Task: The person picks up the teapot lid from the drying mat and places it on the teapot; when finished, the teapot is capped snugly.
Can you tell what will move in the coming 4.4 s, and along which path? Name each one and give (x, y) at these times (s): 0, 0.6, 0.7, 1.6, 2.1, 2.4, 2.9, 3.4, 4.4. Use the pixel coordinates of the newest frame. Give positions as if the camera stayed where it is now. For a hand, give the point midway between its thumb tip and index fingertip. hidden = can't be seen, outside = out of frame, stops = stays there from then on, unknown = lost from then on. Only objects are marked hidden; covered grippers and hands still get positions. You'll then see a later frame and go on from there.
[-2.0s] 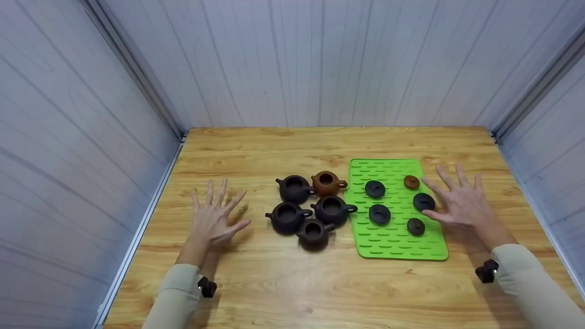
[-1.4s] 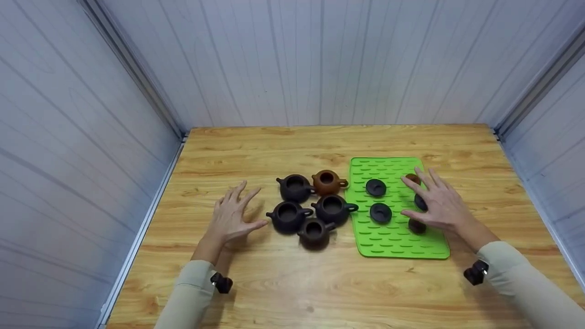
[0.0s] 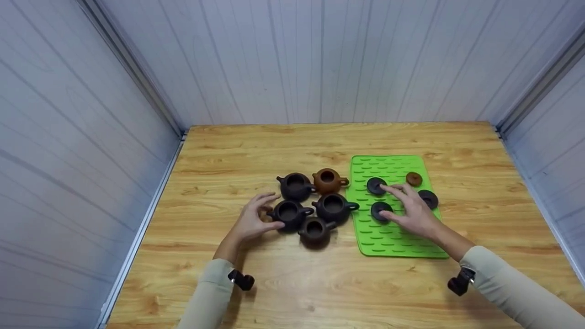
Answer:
dark round teapot lid: (381, 211) (381, 211) (381, 211) (381, 212) (380, 211) (381, 211) (380, 207) (370, 202) (339, 198)
right hand: (377, 197) (377, 207) (377, 208) (377, 209) (378, 209) (379, 208) (378, 204) (369, 200) (339, 192)

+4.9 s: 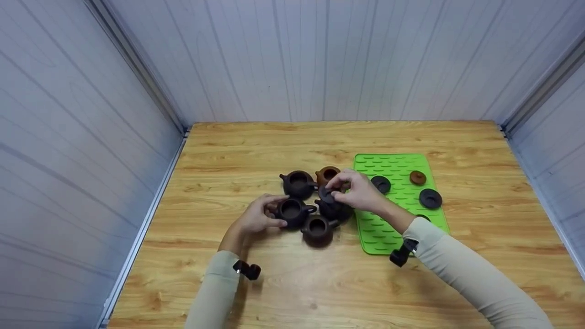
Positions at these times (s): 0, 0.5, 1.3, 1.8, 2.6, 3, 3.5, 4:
dark round teapot lid: (328, 194) (311, 191) (294, 199) (292, 202) (290, 208) stops
right hand: (327, 190) (310, 189) (293, 195) (291, 198) (288, 205) stops

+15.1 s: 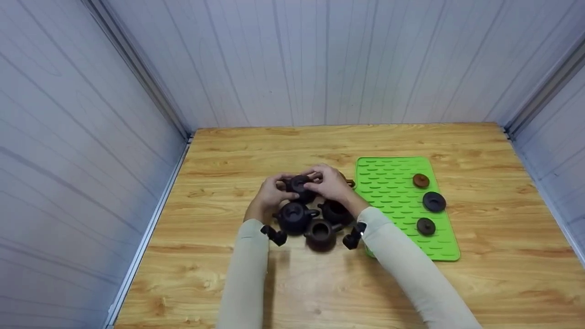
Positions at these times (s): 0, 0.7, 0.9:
right hand: (300, 178) (315, 173) (322, 172)

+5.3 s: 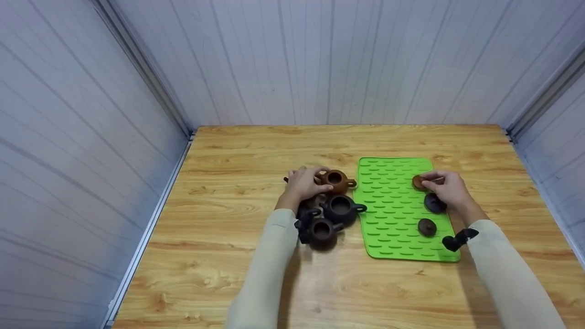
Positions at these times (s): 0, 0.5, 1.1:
reddish-brown teapot lid: (420, 182) (404, 184) (387, 177)
right hand: (417, 177) (401, 180) (385, 175)

